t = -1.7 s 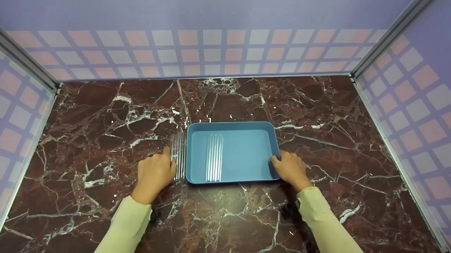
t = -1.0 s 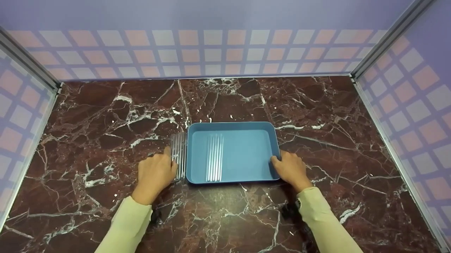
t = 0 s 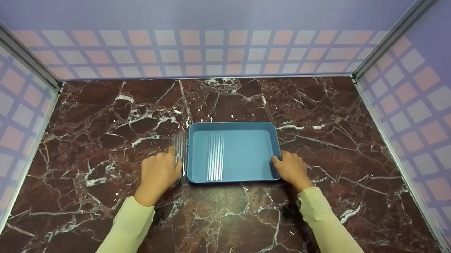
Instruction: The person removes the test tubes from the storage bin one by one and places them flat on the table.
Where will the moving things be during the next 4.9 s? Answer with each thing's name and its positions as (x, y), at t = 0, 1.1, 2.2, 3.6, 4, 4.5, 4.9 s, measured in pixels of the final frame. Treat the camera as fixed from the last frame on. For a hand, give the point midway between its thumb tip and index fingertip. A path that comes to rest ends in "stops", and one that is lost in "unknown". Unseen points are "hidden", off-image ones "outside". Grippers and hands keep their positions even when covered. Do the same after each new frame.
left hand: (173, 155) (179, 154) (188, 151) (197, 154) (199, 154) (200, 156) (200, 157)

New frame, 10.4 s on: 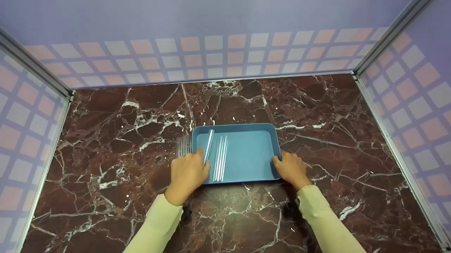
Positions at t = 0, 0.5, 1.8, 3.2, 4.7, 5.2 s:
clear test tube: (207, 153) (203, 153) (197, 154) (194, 153) (189, 153) (187, 153)
left hand: (201, 157) (197, 156) (192, 155) (190, 155) (185, 157) (183, 157)

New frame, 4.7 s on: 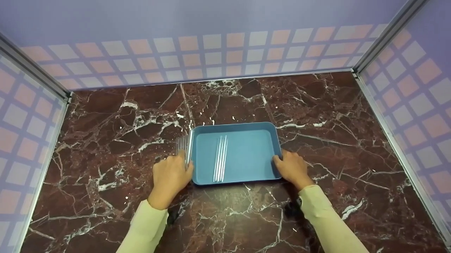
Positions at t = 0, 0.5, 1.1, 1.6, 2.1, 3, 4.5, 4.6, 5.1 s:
clear test tube: (189, 153) (187, 153) (184, 155) (182, 155) (180, 156) (178, 156) (173, 158) stops
left hand: (185, 157) (182, 157) (180, 156) (178, 157) (177, 157) (173, 157) stops

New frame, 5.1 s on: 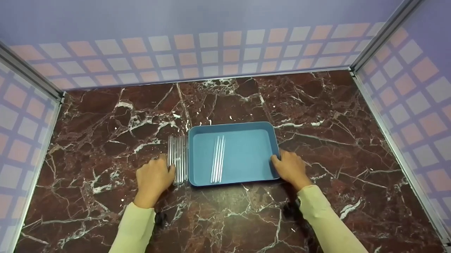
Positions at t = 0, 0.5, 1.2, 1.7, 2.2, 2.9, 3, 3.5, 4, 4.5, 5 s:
left hand: (167, 160) (166, 160) (165, 160) (165, 162) (167, 161) (169, 160) (170, 160) (174, 160) (176, 159) (180, 157) (184, 157)

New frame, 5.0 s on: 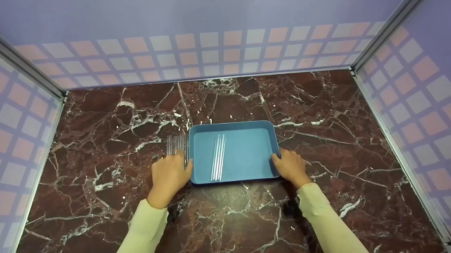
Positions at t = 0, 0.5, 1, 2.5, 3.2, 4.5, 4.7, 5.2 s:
left hand: (184, 155) (187, 158) (191, 158) (200, 158) (204, 158) (210, 160) stops

